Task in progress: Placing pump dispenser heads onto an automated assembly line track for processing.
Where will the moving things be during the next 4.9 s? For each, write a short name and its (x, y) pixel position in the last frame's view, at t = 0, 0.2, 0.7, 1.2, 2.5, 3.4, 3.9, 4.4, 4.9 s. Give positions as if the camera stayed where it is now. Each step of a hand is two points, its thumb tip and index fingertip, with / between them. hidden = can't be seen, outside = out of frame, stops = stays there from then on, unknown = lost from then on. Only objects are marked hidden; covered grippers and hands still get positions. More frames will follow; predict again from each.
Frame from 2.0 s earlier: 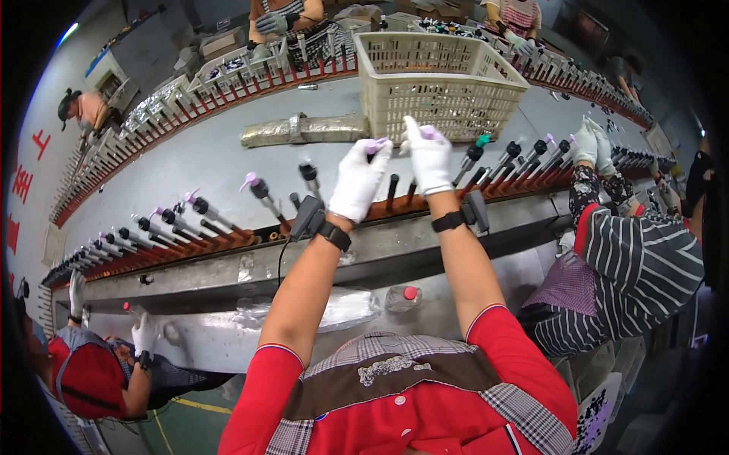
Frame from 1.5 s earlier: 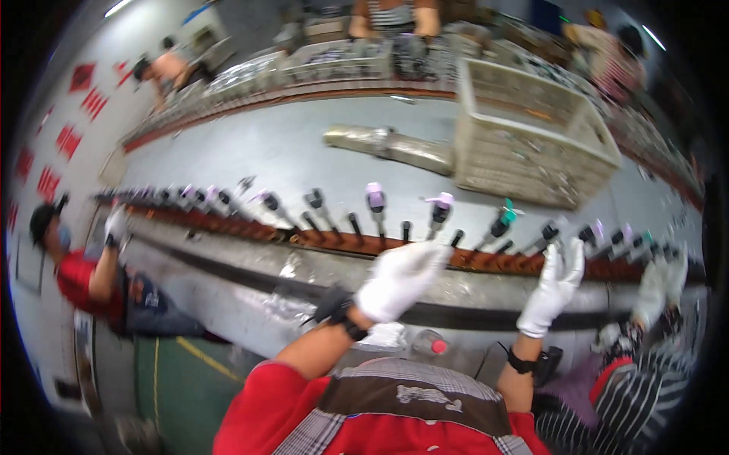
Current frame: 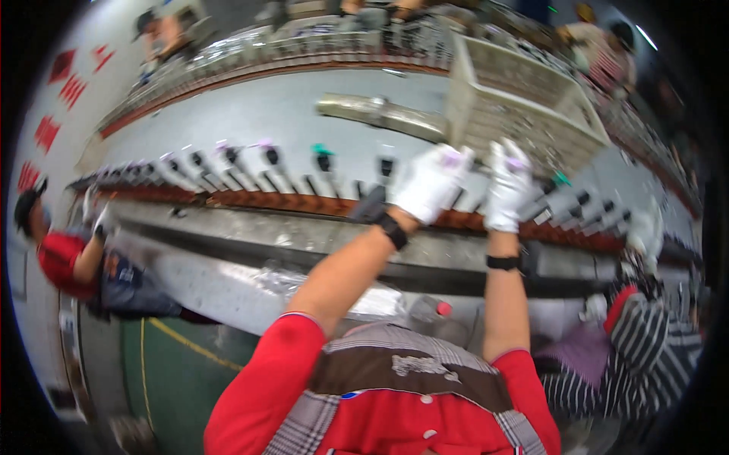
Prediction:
purple pump head: (451, 162) (425, 157) (349, 155) (349, 155) (349, 155) hidden hidden hidden hidden
purple pump head: (514, 165) (496, 171) (426, 151) (363, 155) (363, 155) hidden hidden hidden hidden
green pump head: (555, 182) (555, 182) (488, 164) (426, 159) (426, 159) (426, 159) hidden hidden hidden
clear pump head: hidden hidden (604, 214) (604, 214) (473, 179) (362, 158) (362, 158) (362, 158) hidden
purple pump head: hidden hidden (625, 220) (625, 220) (524, 179) (413, 159) (413, 159) (413, 159) hidden
clear pump head: hidden hidden hidden hidden (553, 198) (476, 178) (417, 167) stops
purple pump head: hidden hidden hidden hidden (591, 207) (524, 176) (477, 177) (396, 167) (243, 158)
clear pump head: hidden hidden hidden hidden (614, 217) (614, 217) (614, 217) (468, 176) (289, 160)
purple pump head: hidden hidden hidden hidden hidden hidden (620, 218) (620, 218) (465, 165)
clear pump head: hidden hidden hidden hidden hidden hidden hidden (620, 208) (511, 168)
left hand: (470, 160)/(462, 172) (441, 156)/(427, 164) (448, 153)/(442, 158) (415, 203)/(410, 208) (462, 172)/(448, 184) (469, 150)/(481, 172) (467, 210)/(455, 187) (413, 164)/(408, 171) (483, 162)/(472, 167)
right hand: (495, 148)/(506, 141) (476, 162)/(480, 158) (462, 151)/(465, 160) (516, 211)/(536, 206) (498, 188)/(503, 181) (509, 160)/(501, 173) (530, 209)/(545, 201) (455, 179)/(459, 176) (505, 156)/(501, 167)

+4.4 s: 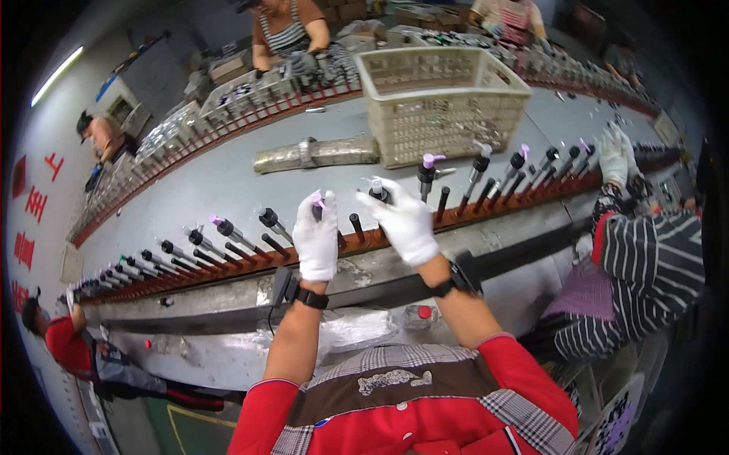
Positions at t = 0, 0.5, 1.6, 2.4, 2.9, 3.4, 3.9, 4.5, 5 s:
purple pump head: (318, 206) (191, 238) hidden hidden hidden hidden hidden hidden hidden
clear pump head: (377, 191) (229, 230) (229, 230) hidden hidden hidden hidden hidden hidden
purple pump head: (518, 158) (376, 181) (254, 216) (254, 216) (254, 216) hidden hidden hidden hidden
clear pump head: (551, 154) (418, 166) (304, 205) (230, 230) (230, 230) (230, 230) hidden hidden hidden
clear pump head: hidden (520, 168) (424, 178) (332, 202) (271, 214) (271, 214) (271, 214) (271, 214) hidden
purple pump head: hidden hidden (477, 168) (390, 182) (320, 190) (267, 205) (225, 226) stops
clear pump head: hidden hidden hidden (436, 175) (436, 175) (436, 175) (248, 215) (116, 266) (116, 266)
purple pump head: hidden hidden hidden (487, 163) (487, 163) (389, 179) (336, 192) (336, 192) (216, 220)
purple pump head: hidden hidden hidden hidden (482, 166) (482, 166) (342, 184) (145, 253) (145, 253)
green pump head: hidden hidden hidden hidden hidden (515, 164) (515, 164) (515, 164) (287, 191)
left hand: (329, 198)/(329, 207) (394, 171)/(387, 180) (319, 185)/(323, 203) (341, 191)/(338, 203) (330, 176)/(338, 187) (277, 195)/(276, 210) (270, 192)/(276, 197) (230, 245)/(223, 239) (233, 205)/(238, 213)
right hand: (369, 198)/(375, 194) (417, 156)/(416, 168) (406, 173)/(412, 177) (368, 182)/(374, 185) (410, 177)/(444, 148) (362, 178)/(367, 182) (365, 173)/(371, 172) (395, 222)/(407, 207) (354, 176)/(356, 177)

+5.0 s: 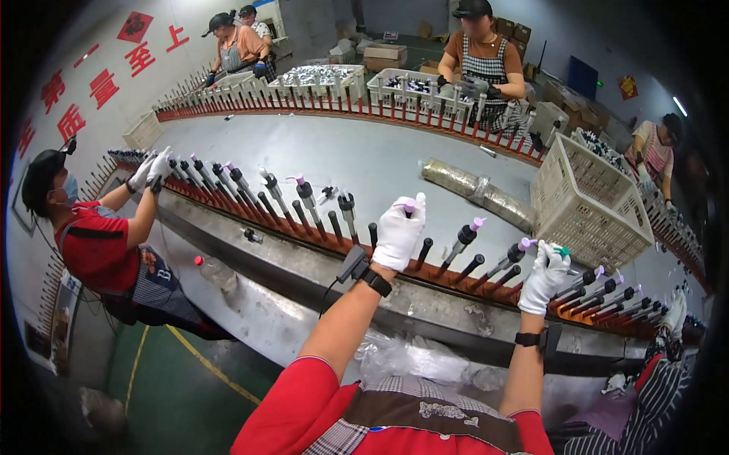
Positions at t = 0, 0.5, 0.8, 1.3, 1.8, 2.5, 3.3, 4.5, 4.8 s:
purple pump head: (408, 208) (374, 208) (374, 208) (374, 208) hidden hidden hidden hidden hidden
green pump head: (558, 253) (326, 208) (326, 208) (326, 208) (326, 208) (326, 208) (326, 208) hidden hidden
purple pump head: hidden (589, 277) (589, 277) (589, 277) (491, 244) (407, 223) (407, 223) hidden hidden
purple pump head: hidden (610, 287) (610, 287) (610, 287) (539, 256) (471, 236) (384, 211) (384, 211) hidden
clear pump head: hidden hidden hidden hidden hidden hidden (600, 281) (518, 251) (493, 248)
clear pump head: hidden hidden hidden hidden hidden hidden (622, 295) (558, 263) (550, 274)
left hand: (422, 201)/(416, 211) (435, 253)/(429, 243) (506, 255)/(487, 231) (421, 240)/(397, 212) (500, 242)/(486, 245) (479, 226)/(472, 239) (414, 243)/(401, 249) (527, 246)/(517, 248) (491, 244)/(473, 247)
right hand: (541, 248)/(543, 250) (566, 304)/(592, 301) (531, 269)/(560, 256) (503, 288)/(506, 281) (517, 235)/(516, 245) (554, 269)/(571, 268) (549, 295)/(555, 290) (548, 244)/(543, 259) (527, 265)/(528, 263)

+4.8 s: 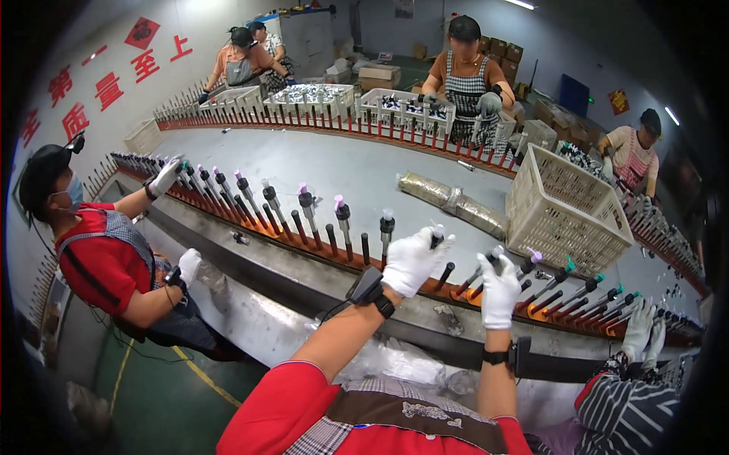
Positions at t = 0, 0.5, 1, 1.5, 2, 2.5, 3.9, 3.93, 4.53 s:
clear pump head: (437, 237) (419, 230) (419, 230) hidden hidden hidden hidden hidden hidden
green pump head: (592, 283) (577, 275) (542, 261) (507, 249) (457, 243) (307, 201) (307, 201) (307, 201) hidden
green pump head: (614, 292) (614, 292) (614, 292) (614, 292) (614, 292) (488, 244) (461, 240) stops
green pump head: hidden (626, 300) (626, 300) (600, 286) (555, 270) (376, 220) stops
purple pump head: hidden hidden hidden (599, 286) (599, 286) (550, 260) (419, 230) stops
clear pump head: hidden hidden hidden hidden hidden (574, 281) (467, 243) (465, 242) (413, 231)
purple pump head: hidden hidden hidden hidden hidden hidden (573, 268) (572, 267) (528, 268)
left hand: (449, 240)/(433, 244) (486, 238)/(468, 221) (432, 264)/(424, 278) (523, 248)/(510, 245) (466, 246)/(456, 255) (480, 238)/(472, 241) (484, 240)/(475, 245) (479, 234)/(472, 245) (481, 259)/(459, 239)
right hand: (492, 263)/(494, 261) (561, 261)/(565, 263) (553, 299)/(554, 294) (561, 265)/(578, 263) (543, 279)/(544, 275) (534, 247)/(536, 259) (558, 264)/(563, 260) (557, 263)/(559, 259) (565, 274)/(593, 271)

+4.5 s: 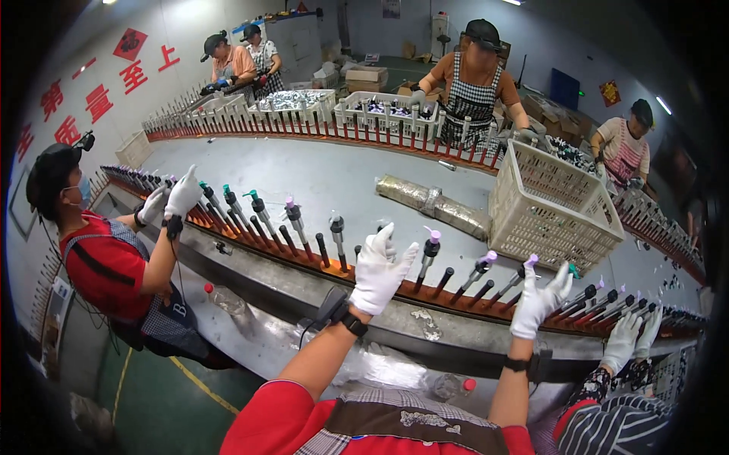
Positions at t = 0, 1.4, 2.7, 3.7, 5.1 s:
purple pump head: (526, 268) (386, 226) hidden hidden hidden
purple pump head: hidden hidden (556, 267) (473, 254) hidden
purple pump head: hidden hidden (613, 284) (564, 264) (435, 247)
green pump head: hidden hidden hidden (589, 282) (494, 256)
left hand: (416, 252)/(392, 231) (388, 233)/(379, 241) (519, 274)/(511, 258) (538, 256)/(533, 268) (504, 252)/(492, 250)
right hand: (532, 267)/(568, 263) (495, 276)/(499, 273) (545, 264)/(551, 261) (551, 250)/(548, 261) (550, 260)/(550, 254)

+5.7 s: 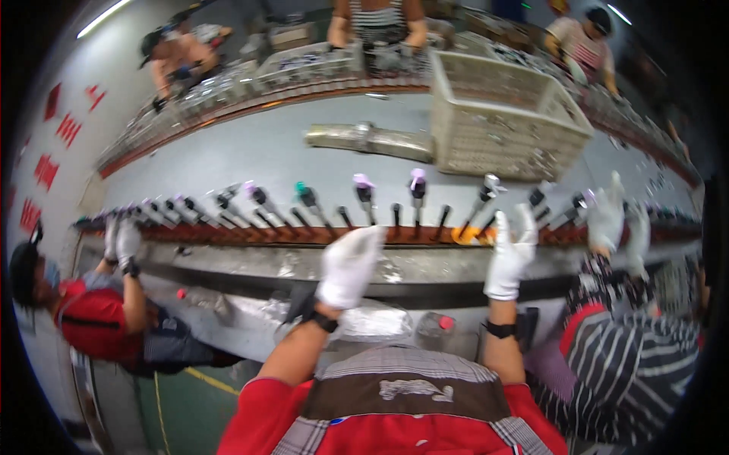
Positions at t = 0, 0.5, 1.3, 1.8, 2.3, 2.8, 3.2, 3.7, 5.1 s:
purple pump head: (418, 184) (358, 176) (274, 189) (274, 189) hidden hidden hidden hidden hidden
clear pump head: (490, 189) (417, 193) (180, 229) (180, 229) (180, 229) hidden hidden hidden hidden
clear pump head: (538, 195) (538, 195) (402, 171) (329, 186) (329, 186) hidden hidden hidden hidden
purple pump head: hidden (549, 199) (470, 175) (399, 181) (328, 182) (286, 193) (286, 193) hidden hidden
clear pump head: hidden hidden (511, 193) (511, 193) (511, 193) (329, 179) (293, 204) (293, 204) hidden
clear pump head: hidden hidden hidden (517, 183) (456, 180) (406, 180) (406, 180) (406, 180) hidden
purple pump head: hidden hidden hidden (555, 189) (555, 189) (460, 174) (415, 186) (415, 186) hidden
purple pump head: hidden hidden hidden hidden (551, 190) (551, 190) (551, 190) (424, 174) (314, 195)
green pump head: hidden hidden hidden hidden (588, 199) (588, 199) (588, 199) (484, 178) (363, 194)
purple pump head: hidden hidden hidden hidden hidden hidden hidden (590, 192) (523, 197)
left hand: (379, 236)/(373, 228) (371, 162)/(376, 183) (414, 162)/(415, 178) (350, 224)/(342, 238) (343, 171)/(342, 185) (350, 159)/(352, 178) (314, 214)/(307, 228) (435, 166)/(434, 181) (529, 200)/(517, 193)
right hand: (498, 216)/(519, 205) (404, 173)/(407, 188) (454, 155)/(448, 177) (492, 228)/(515, 215) (436, 167)/(441, 177) (441, 164)/(447, 168) (431, 221)/(440, 212) (463, 163)/(461, 176) (541, 181)/(537, 187)

